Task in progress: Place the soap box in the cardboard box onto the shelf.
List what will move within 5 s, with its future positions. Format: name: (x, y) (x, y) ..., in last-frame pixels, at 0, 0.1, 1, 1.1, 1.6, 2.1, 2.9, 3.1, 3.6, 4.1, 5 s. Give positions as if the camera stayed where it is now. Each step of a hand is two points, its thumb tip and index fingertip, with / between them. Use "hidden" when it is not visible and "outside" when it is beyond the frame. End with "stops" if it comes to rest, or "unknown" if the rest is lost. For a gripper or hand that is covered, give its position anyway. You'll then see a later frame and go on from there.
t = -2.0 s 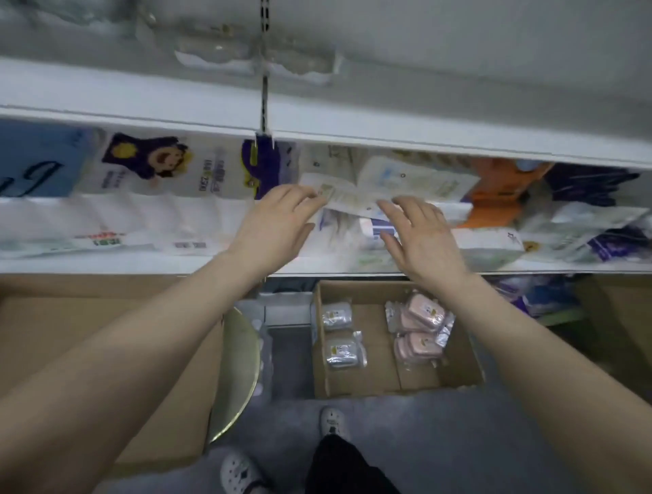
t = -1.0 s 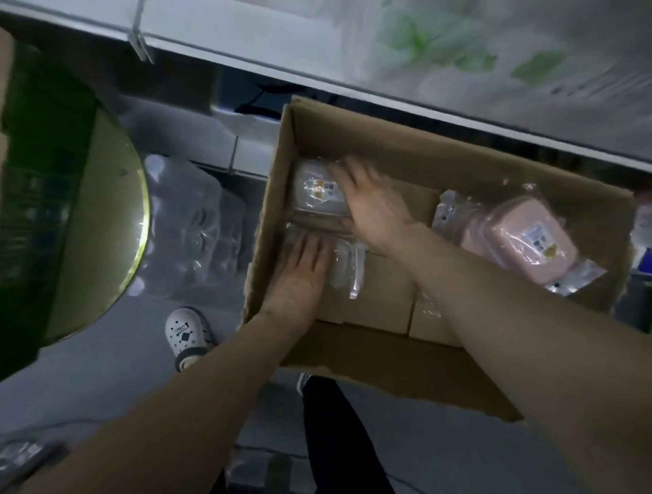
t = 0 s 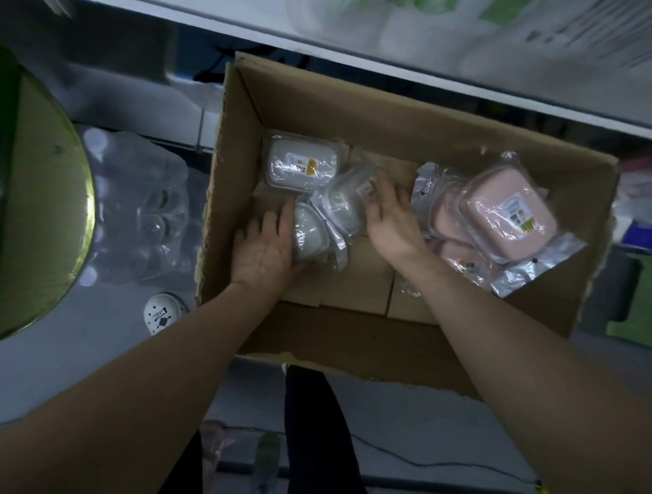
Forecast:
gray wrapped soap box: (349, 199) (349, 201) (364, 227) (365, 228) (381, 224) hidden hidden hidden hidden hidden hidden
left hand: (311, 261)/(286, 198) (306, 264)/(292, 202) (322, 266)/(296, 215) (327, 260)/(275, 212) (324, 268)/(274, 190) unknown
right hand: (364, 200)/(371, 163) (372, 226)/(364, 169) (345, 223)/(391, 197) (344, 228)/(390, 206) (355, 233)/(412, 195) unknown

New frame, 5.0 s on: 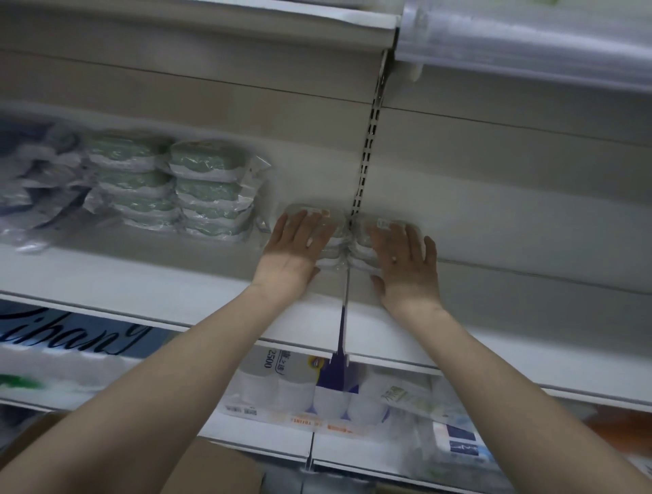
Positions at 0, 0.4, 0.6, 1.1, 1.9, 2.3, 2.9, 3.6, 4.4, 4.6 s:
left hand: (306, 277)/(322, 226) (327, 336)/(342, 283) (361, 419)/(376, 367) outside outside outside outside outside outside outside
right hand: (380, 285)/(380, 235) (405, 342)/(415, 289) (445, 439)/(453, 381) outside outside outside outside outside outside outside

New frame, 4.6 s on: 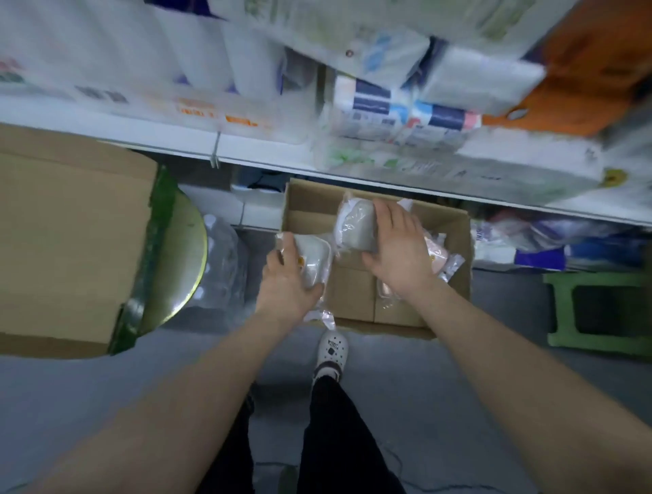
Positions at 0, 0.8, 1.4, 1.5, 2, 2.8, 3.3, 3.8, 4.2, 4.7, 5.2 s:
gray wrapped soap box: (309, 261) outside hidden hidden hidden hidden outside stops
gray wrapped soap box: (361, 225) hidden hidden hidden outside outside outside stops
pink wrapped soap box: (433, 255) (433, 255) (433, 255) (433, 255) (433, 255) (433, 255) (433, 255) (433, 255) (433, 255) (433, 255) (441, 237)

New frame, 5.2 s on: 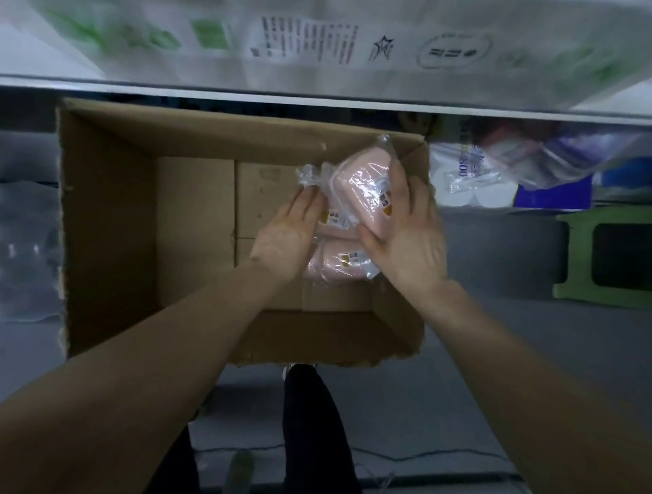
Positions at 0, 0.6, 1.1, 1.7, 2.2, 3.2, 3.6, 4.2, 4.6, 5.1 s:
pink wrapped soap box: (369, 190) (367, 185) (91, 243) hidden hidden hidden hidden hidden hidden hidden
pink wrapped soap box: (334, 212) (281, 233) outside hidden hidden hidden hidden hidden hidden hidden
left hand: (312, 242)/(320, 187) (279, 264)/(258, 209) outside unknown
right hand: (363, 223)/(401, 166) (352, 217)/(399, 159) (140, 304)/(213, 146) unknown

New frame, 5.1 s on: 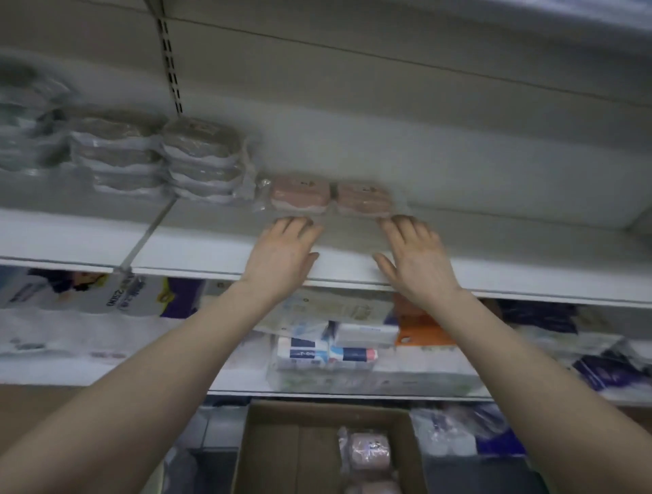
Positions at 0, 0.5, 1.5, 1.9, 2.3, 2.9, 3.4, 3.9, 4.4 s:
pink wrapped soap box: (375, 489) (375, 489) (375, 489) (331, 493) (307, 485) (303, 482) (285, 491) (292, 491) (311, 485)
pink wrapped soap box: (369, 450) (369, 450) (369, 450) (363, 451) (356, 465) (336, 462) (336, 471) (339, 458) (373, 439)
left hand: (310, 260)/(315, 232) (335, 418)/(345, 395) outside/(370, 473) outside/(306, 491) outside/(281, 490) outside/(312, 475) outside/(273, 475) outside/(275, 484) outside/(283, 453)
right hand: (379, 255)/(388, 224) (404, 426)/(412, 391) (384, 467)/(374, 437) (371, 462)/(364, 431) (348, 479)/(363, 441) (356, 474)/(328, 462) (340, 470)/(319, 459) (348, 484)/(348, 441) (366, 474)/(380, 409)

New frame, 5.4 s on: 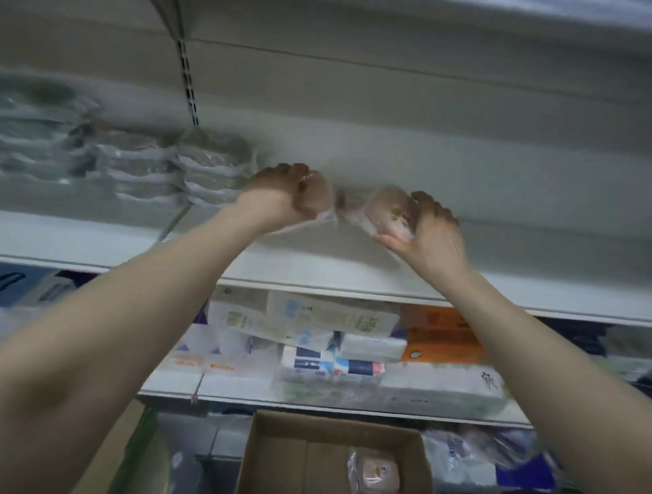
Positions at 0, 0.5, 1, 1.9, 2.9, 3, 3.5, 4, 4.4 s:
pink wrapped soap box: (308, 195) (322, 184) (325, 177) (322, 178) hidden hidden hidden hidden hidden
pink wrapped soap box: (392, 214) (388, 184) (375, 184) (374, 186) hidden hidden hidden hidden hidden
pink wrapped soap box: (379, 475) (379, 475) (379, 475) (379, 475) (379, 475) (379, 475) (379, 475) (366, 474) (362, 491)
left hand: (318, 210)/(306, 172) (321, 200)/(327, 180) (323, 192)/(318, 163) (306, 222)/(320, 180) (362, 449)/(364, 415) (353, 487)/(354, 451) outside outside outside
right hand: (376, 236)/(414, 202) (385, 214)/(397, 175) (371, 203)/(378, 179) (372, 221)/(381, 180) (432, 443)/(432, 404) (424, 477)/(422, 436) outside/(380, 464) (361, 491)/(371, 454) (366, 491)/(371, 456)

